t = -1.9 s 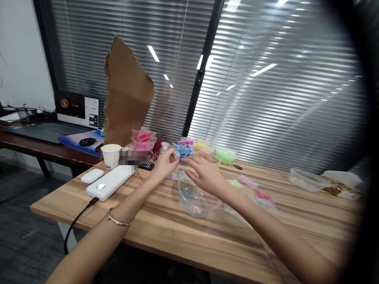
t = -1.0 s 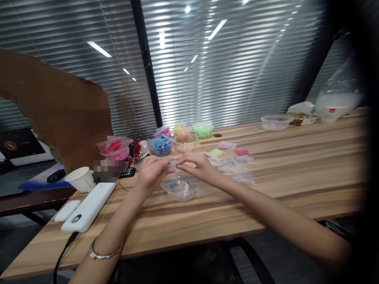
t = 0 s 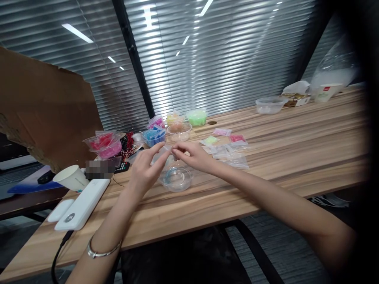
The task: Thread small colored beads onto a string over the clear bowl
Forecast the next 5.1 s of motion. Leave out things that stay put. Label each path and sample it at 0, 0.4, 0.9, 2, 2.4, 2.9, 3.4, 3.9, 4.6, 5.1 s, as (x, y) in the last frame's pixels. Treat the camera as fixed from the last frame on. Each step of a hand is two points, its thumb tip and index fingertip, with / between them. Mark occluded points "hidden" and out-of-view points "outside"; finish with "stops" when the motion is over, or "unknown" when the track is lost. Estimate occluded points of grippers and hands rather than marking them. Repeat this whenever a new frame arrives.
small clear zip bag: (169, 155) (169, 147) (170, 151) (173, 158) (171, 160) (171, 163) (173, 169) (170, 169) (171, 168) (168, 163)
left hand: (163, 159)/(170, 151) (172, 163)/(171, 146) (173, 163)/(175, 148) (168, 169)/(173, 169) (175, 168)/(172, 156) (175, 167)/(175, 153) (179, 173)/(183, 159) (181, 173)/(179, 151) (185, 177)/(182, 155) (170, 157)/(170, 150)
right hand: (173, 151)/(174, 157) (175, 145)/(180, 152) (173, 159)/(180, 159) (177, 156)/(189, 159) (176, 155)/(181, 165) (176, 156)/(177, 163) (176, 163)/(172, 165) (177, 165)/(178, 171) (179, 169)/(179, 178) (172, 149)/(170, 168)

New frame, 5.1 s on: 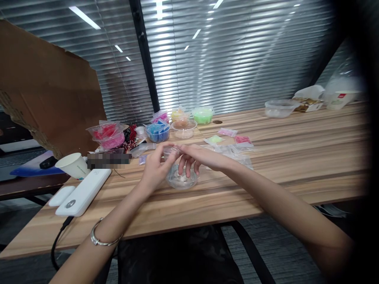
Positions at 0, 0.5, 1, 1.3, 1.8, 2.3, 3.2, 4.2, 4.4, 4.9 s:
small clear zip bag: (172, 159) (163, 159) (162, 157) (162, 157) (164, 155) (167, 155) (172, 163) (170, 167) stops
left hand: (175, 152)/(175, 146) (166, 147)/(164, 143) (169, 145)/(167, 144) (168, 145)/(167, 143) (167, 144)/(167, 142) (169, 145)/(168, 142) (180, 158)/(177, 149) (178, 159)/(178, 150) (179, 159)/(178, 153) (180, 160)/(178, 154)
right hand: (177, 145)/(174, 164) (179, 182)/(168, 172) (176, 186)/(174, 190) (177, 173)/(173, 177) (174, 157)/(177, 160) (173, 150)/(171, 153) (177, 146)/(175, 148) (174, 153)/(169, 152) (175, 153)/(171, 154) (174, 155)/(172, 155)

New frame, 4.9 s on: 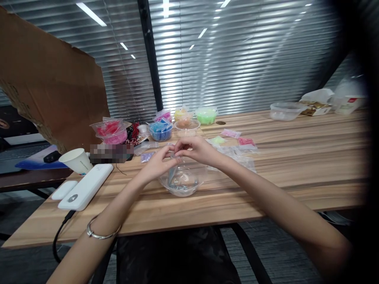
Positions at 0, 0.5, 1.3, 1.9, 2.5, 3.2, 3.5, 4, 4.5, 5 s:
left hand: (182, 159)/(181, 153) (183, 159)/(182, 152) (183, 158)/(182, 145) (179, 156)/(182, 146) (179, 156)/(182, 145) (181, 158)/(183, 145) (181, 158)/(184, 143) (181, 158)/(183, 145) (181, 159)/(182, 150) (182, 158)/(185, 148)

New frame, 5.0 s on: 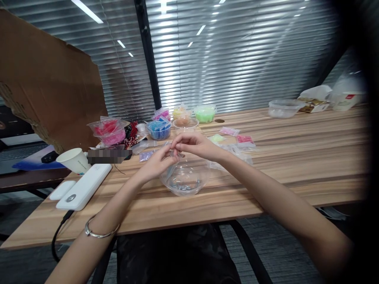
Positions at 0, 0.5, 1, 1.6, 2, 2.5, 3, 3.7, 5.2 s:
left hand: (180, 157)/(183, 147) (180, 158)/(183, 148) (175, 150)/(179, 148) (172, 150)/(176, 145) (175, 150)/(177, 145) (176, 149)/(179, 145) (176, 150)/(178, 145) (171, 148)/(173, 145) (175, 151)/(177, 145)
right hand: (177, 146)/(172, 148) (180, 147)/(176, 150) (178, 154)/(171, 154) (183, 186)/(166, 176) (185, 183)/(171, 188) (186, 184)/(182, 191) (182, 184)/(176, 185) (174, 150)/(173, 149) (174, 145)/(171, 144)

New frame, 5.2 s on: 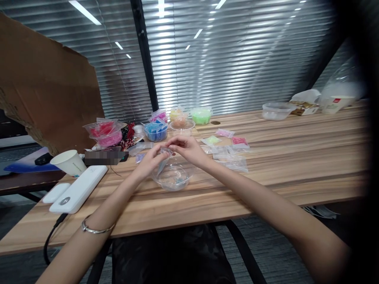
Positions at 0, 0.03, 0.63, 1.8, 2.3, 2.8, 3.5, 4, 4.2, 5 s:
left hand: (171, 152)/(173, 146) (171, 152)/(173, 146) (171, 153)/(173, 148) (167, 148)/(167, 144) (170, 149)/(170, 146) (170, 148)/(171, 145) (171, 148)/(172, 145) (167, 147)/(170, 145) (163, 146)/(167, 145) (171, 153)/(172, 145)
right hand: (170, 146)/(166, 145) (170, 147)/(166, 145) (170, 146)/(165, 145) (177, 165)/(170, 168) (176, 185)/(163, 183) (177, 184)/(170, 189) (177, 183)/(173, 187) (169, 170)/(165, 175) (167, 157)/(163, 157) (170, 145)/(165, 145)

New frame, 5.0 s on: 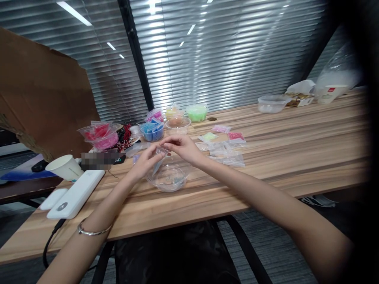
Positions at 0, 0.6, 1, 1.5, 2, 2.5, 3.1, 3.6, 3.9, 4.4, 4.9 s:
right hand: (165, 145)/(159, 145) (164, 146)/(160, 146) (163, 149)/(162, 148) (163, 149)/(158, 150) (173, 152)/(167, 158) unknown

